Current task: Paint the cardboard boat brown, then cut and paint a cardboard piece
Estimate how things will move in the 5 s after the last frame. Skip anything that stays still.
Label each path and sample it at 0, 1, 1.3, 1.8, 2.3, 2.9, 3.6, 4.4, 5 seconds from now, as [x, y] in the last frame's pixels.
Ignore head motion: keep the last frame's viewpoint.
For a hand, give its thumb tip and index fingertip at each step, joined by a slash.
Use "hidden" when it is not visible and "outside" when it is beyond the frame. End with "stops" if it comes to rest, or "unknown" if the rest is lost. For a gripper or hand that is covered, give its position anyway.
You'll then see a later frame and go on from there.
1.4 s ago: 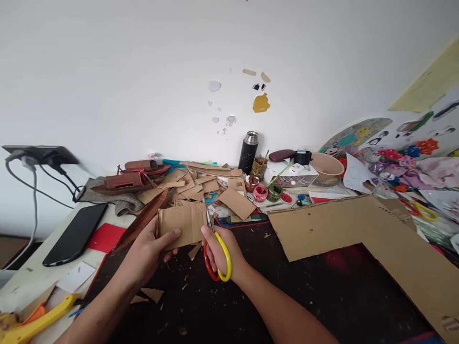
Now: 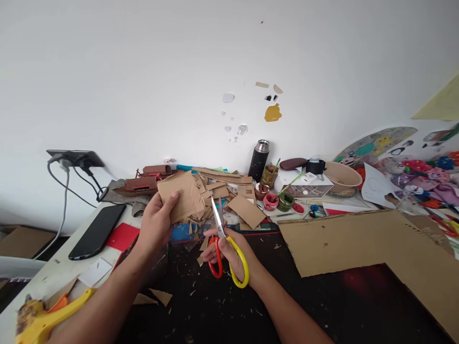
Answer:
small rectangular cardboard piece: [181, 197] [188, 203] [189, 204] [189, 204] [189, 204] [189, 205] [196, 211] stops
left hand: [180, 191]/[179, 187] [190, 198]/[187, 195] [191, 199]/[188, 195] [191, 199]/[187, 198] [192, 199]/[188, 199] [193, 199]/[188, 196] [199, 206]/[195, 203] stops
right hand: [220, 235]/[204, 236] [206, 241]/[208, 252] [206, 240]/[210, 253] [206, 242]/[211, 256] [208, 238]/[214, 255] [203, 245]/[210, 253] [209, 237]/[214, 253] [210, 238]/[217, 252] [206, 240]/[213, 247]

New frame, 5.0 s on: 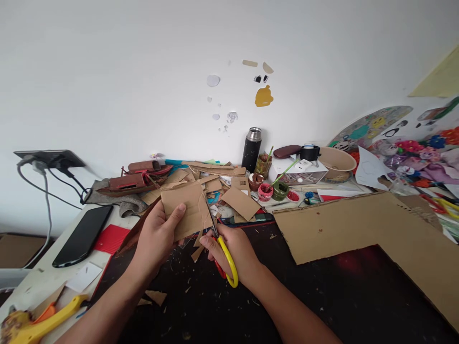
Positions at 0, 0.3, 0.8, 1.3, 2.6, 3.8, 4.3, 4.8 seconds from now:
small rectangular cardboard piece: [185, 210] [187, 210] [187, 212] [185, 210] [192, 215] [194, 218] stops
left hand: [189, 203]/[185, 201] [191, 204]/[186, 200] [193, 204]/[187, 202] [189, 202]/[186, 201] [195, 207]/[190, 208] [201, 211]/[194, 212] stops
right hand: [198, 237]/[207, 243] [199, 237]/[209, 244] [201, 234]/[208, 243] [195, 241]/[204, 245] [204, 231]/[211, 243] [207, 227]/[206, 237] stops

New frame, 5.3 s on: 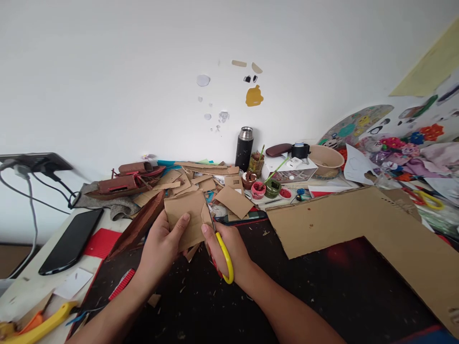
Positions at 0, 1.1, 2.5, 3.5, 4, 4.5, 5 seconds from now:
small rectangular cardboard piece: [186, 220] [190, 221] [195, 226] [161, 194] [161, 196] [171, 200] [172, 201]
scissors with red and yellow handles: [217, 243] [218, 238] [231, 223] [214, 240] [209, 244] [213, 240] [214, 240]
left hand: [195, 212]/[188, 213] [196, 214]/[190, 216] [196, 224]/[195, 217] [155, 192]/[155, 198] [156, 193]/[155, 201] [163, 197]/[161, 208] [166, 197]/[162, 209]
right hand: [201, 224]/[207, 244] [202, 226]/[206, 237] [222, 205]/[223, 223] [197, 230]/[196, 238] [191, 240]/[192, 242] [199, 230]/[198, 240] [197, 230]/[200, 242]

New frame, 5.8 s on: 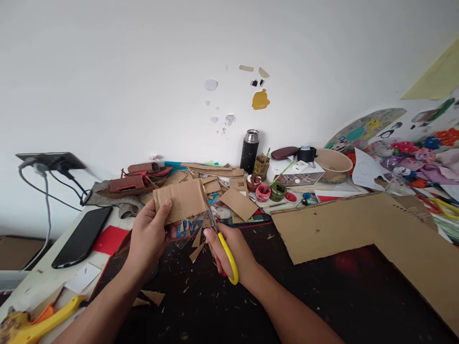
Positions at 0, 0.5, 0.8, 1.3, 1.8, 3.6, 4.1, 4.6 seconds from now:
small rectangular cardboard piece: [179, 202] [179, 202] [179, 201] [178, 200] [185, 205] [189, 209] stops
left hand: [176, 198]/[172, 206] [175, 198]/[172, 207] [175, 199]/[170, 210] [173, 199]/[166, 210] [181, 202]/[176, 211] [185, 205]/[181, 211] stops

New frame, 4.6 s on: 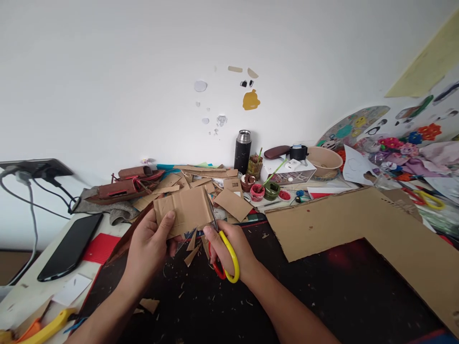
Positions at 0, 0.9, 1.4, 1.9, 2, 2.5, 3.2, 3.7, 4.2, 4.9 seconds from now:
small rectangular cardboard piece: [183, 212] [181, 211] [181, 211] [185, 215] [186, 215] [191, 219] [191, 219] [191, 220] [164, 200] [183, 203]
scissors with red and yellow handles: [219, 241] [218, 241] [219, 240] [220, 238] [220, 238] [223, 236] [223, 238] [224, 237] [214, 246] [184, 289]
left hand: [177, 209]/[173, 218] [175, 209]/[171, 218] [173, 209]/[169, 219] [180, 210]/[175, 220] [180, 211]/[175, 220] [188, 216]/[181, 226] [190, 217]/[183, 225] [191, 216]/[184, 224] [159, 201]/[157, 203] [175, 205]/[176, 201]

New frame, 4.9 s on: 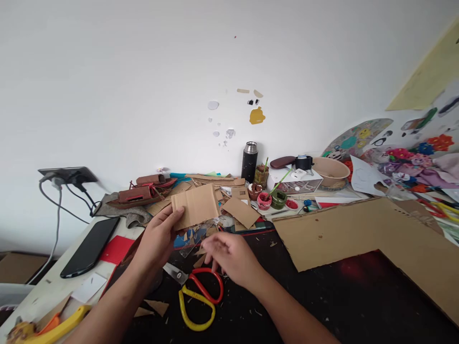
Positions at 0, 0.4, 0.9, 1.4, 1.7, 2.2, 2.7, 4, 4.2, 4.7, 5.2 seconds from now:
small rectangular cardboard piece: [195, 206] [213, 222] [214, 224] [214, 224] [213, 227] [214, 227] [213, 227] [209, 236] [208, 234] [212, 229] [213, 233]
left hand: [189, 206]/[189, 205] [206, 222]/[200, 232] [208, 226]/[200, 237] [209, 227]/[205, 234] [209, 233]/[208, 236] [208, 229]/[204, 235] [211, 228]/[212, 225] [214, 238]/[215, 231] [214, 233]/[214, 227] [213, 229]/[212, 225] [210, 233]/[212, 230]
right hand: [203, 243]/[201, 250] [225, 218]/[224, 230] [225, 222]/[218, 231] [227, 218]/[227, 225] [224, 222]/[222, 228] [227, 223]/[223, 228] [223, 224]/[223, 230] [221, 229]/[216, 235] [221, 227]/[217, 233] [217, 229]/[219, 232] [218, 233]/[217, 234]

